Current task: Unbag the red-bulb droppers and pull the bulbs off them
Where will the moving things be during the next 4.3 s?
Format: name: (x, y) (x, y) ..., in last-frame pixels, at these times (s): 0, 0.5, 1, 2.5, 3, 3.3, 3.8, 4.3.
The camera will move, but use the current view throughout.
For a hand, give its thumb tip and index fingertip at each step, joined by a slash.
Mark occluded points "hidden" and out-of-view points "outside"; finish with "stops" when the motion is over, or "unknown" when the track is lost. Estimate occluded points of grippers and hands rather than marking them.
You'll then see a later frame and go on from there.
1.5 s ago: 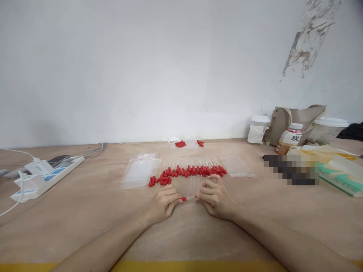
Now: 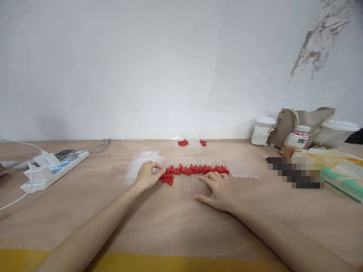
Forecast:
red rubber bulb: hidden (169, 170) (177, 179) (182, 193) (155, 164) (159, 171) hidden hidden
clear glass dropper tube: hidden (174, 162) (186, 171) (197, 194) (196, 174) (190, 183) (189, 190) (189, 190)
left hand: (165, 169)/(162, 170) (173, 165)/(167, 169) (177, 181)/(175, 184) (177, 190)/(176, 194) (154, 167)/(153, 161) (162, 173)/(160, 170) (165, 171)/(163, 165) (184, 165)/(178, 168)
right hand: (197, 197)/(199, 178) (204, 199)/(203, 179) (206, 195)/(205, 180) (204, 192)/(206, 196) (198, 174)/(195, 177) (189, 181)/(187, 185) (181, 205)/(185, 188) (195, 180)/(199, 179)

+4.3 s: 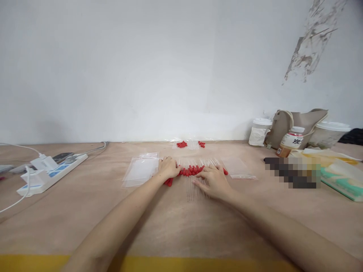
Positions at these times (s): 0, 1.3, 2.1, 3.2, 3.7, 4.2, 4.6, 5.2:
red rubber bulb: (176, 169) (185, 194) (174, 189) (152, 174) hidden hidden hidden hidden
clear glass dropper tube: (179, 162) (194, 194) (199, 189) (186, 191) (187, 190) (187, 190) hidden hidden
red rubber bulb: hidden hidden hidden hidden hidden hidden (169, 170) (182, 192)
clear glass dropper tube: hidden hidden hidden hidden hidden hidden (180, 164) (192, 193)
left hand: (182, 166)/(177, 170) (185, 197)/(186, 194) (173, 192)/(177, 193) (152, 169)/(155, 173) (162, 169)/(159, 172) unknown
right hand: (194, 181)/(197, 180) (195, 195)/(195, 196) (205, 189)/(205, 194) (179, 199)/(186, 197) (199, 178)/(198, 183) (213, 177)/(213, 182) (210, 180)/(210, 172) (196, 193)/(194, 194)

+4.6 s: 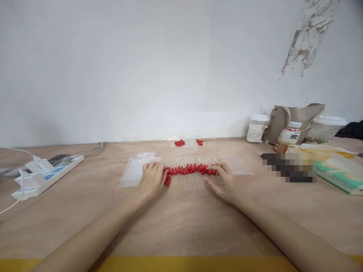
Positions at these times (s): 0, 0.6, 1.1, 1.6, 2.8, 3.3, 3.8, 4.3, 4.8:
red rubber bulb: (167, 170) (179, 192) (175, 194) (147, 167) hidden hidden hidden hidden hidden
clear glass dropper tube: (177, 163) (189, 192) (192, 193) (192, 178) (182, 189) hidden hidden hidden hidden
red rubber bulb: hidden hidden hidden hidden hidden (166, 169) (170, 182) (179, 189) (181, 197)
clear glass dropper tube: hidden hidden hidden hidden hidden (169, 162) (185, 181) (189, 189) (190, 196)
left hand: (166, 171)/(166, 171) (179, 193)/(181, 190) (171, 193)/(173, 196) (144, 168)/(147, 164) (154, 167)/(153, 166) (168, 166)/(164, 166) (168, 182)/(170, 182) (179, 193)/(181, 188) (178, 196)/(177, 201)
right hand: (208, 179)/(208, 170) (193, 192)/(191, 193) (199, 191)/(202, 196) (194, 179)/(191, 181) (191, 180)/(194, 182) (203, 180)/(207, 187) (199, 187)/(198, 169) (192, 190)/(188, 189) (193, 195)/(194, 199)

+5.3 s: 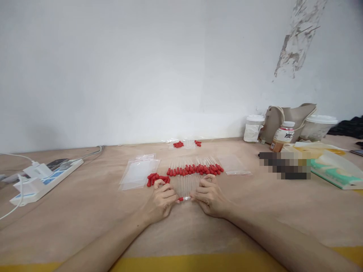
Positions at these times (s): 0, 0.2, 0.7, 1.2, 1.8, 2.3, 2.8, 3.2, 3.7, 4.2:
red rubber bulb: (181, 199) (180, 200) (144, 163) (148, 171) (150, 175) hidden hidden hidden hidden hidden
clear glass dropper tube: (190, 198) (189, 198) (195, 174) (181, 188) (178, 188) hidden hidden hidden hidden hidden
red rubber bulb: hidden hidden hidden hidden hidden hidden (167, 171) (171, 182) (179, 191) (167, 189)
clear glass dropper tube: hidden hidden hidden hidden hidden hidden (170, 160) (185, 181) (188, 191) (199, 184)
left hand: (178, 198)/(179, 202) (176, 198)/(177, 202) (142, 168)/(145, 160) (148, 171)/(146, 171) (147, 169)/(149, 167) (163, 169)/(161, 171) (168, 163)/(166, 164) (167, 182)/(171, 181) (179, 192)/(180, 190) (167, 190)/(169, 192)
right hand: (193, 197)/(192, 200) (195, 196)/(193, 199) (200, 176)/(194, 175) (181, 182)/(183, 185) (172, 193)/(180, 187) (212, 181)/(212, 186) (217, 179)/(214, 182) (202, 188)/(201, 168) (190, 190)/(187, 190) (198, 185)/(195, 187)

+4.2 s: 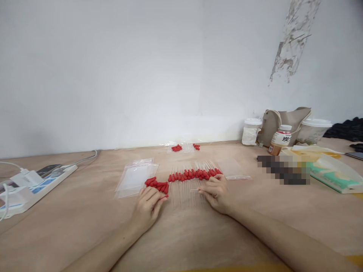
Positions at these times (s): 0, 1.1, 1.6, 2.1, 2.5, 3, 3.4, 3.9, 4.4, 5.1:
red rubber bulb: (166, 196) (154, 182) hidden hidden hidden hidden hidden hidden hidden hidden
clear glass dropper tube: (199, 190) (177, 194) hidden hidden hidden hidden hidden hidden hidden hidden
red rubber bulb: hidden hidden hidden hidden (169, 191) (177, 198) (180, 204) (148, 176) (156, 176) hidden
clear glass dropper tube: hidden hidden hidden (168, 158) (185, 184) (188, 198) (189, 203) (198, 184) (182, 191) hidden
left hand: (166, 198)/(168, 199) (156, 176)/(156, 178) (166, 174)/(163, 178) (166, 167)/(162, 170) (166, 195)/(167, 195) (177, 201)/(178, 195) (179, 205)/(176, 207) (147, 179)/(151, 174) (161, 175)/(160, 175) (171, 173)/(168, 177)
right hand: (198, 192)/(195, 193) (176, 192)/(180, 191) (180, 179)/(184, 181) (206, 181)/(204, 180) (197, 197)/(196, 176) (190, 198)/(186, 196) (193, 202)/(191, 204) (202, 187)/(198, 186) (184, 184)/(183, 187) (178, 189)/(181, 185)

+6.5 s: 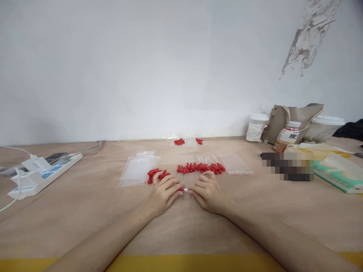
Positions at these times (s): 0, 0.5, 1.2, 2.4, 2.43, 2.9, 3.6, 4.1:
red rubber bulb: (181, 189) (182, 196) (150, 164) (153, 169) (153, 169) hidden hidden hidden
clear glass dropper tube: (190, 190) (191, 196) (202, 176) (197, 185) (198, 185) hidden hidden hidden
red-bulb glass dropper: hidden hidden hidden hidden hidden (178, 166) (176, 159) (186, 186)
left hand: (182, 191)/(184, 186) (182, 194)/(179, 199) (147, 166)/(148, 159) (156, 165)/(154, 167) (156, 165)/(154, 167) (166, 165)/(164, 166) (176, 163)/(175, 159) (177, 189)/(181, 186)
right hand: (191, 191)/(189, 190) (194, 196)/(195, 199) (203, 177)/(200, 178) (194, 191)/(195, 184) (194, 191)/(195, 184) (198, 185)/(200, 177) (206, 177)/(205, 180) (194, 190)/(191, 179)

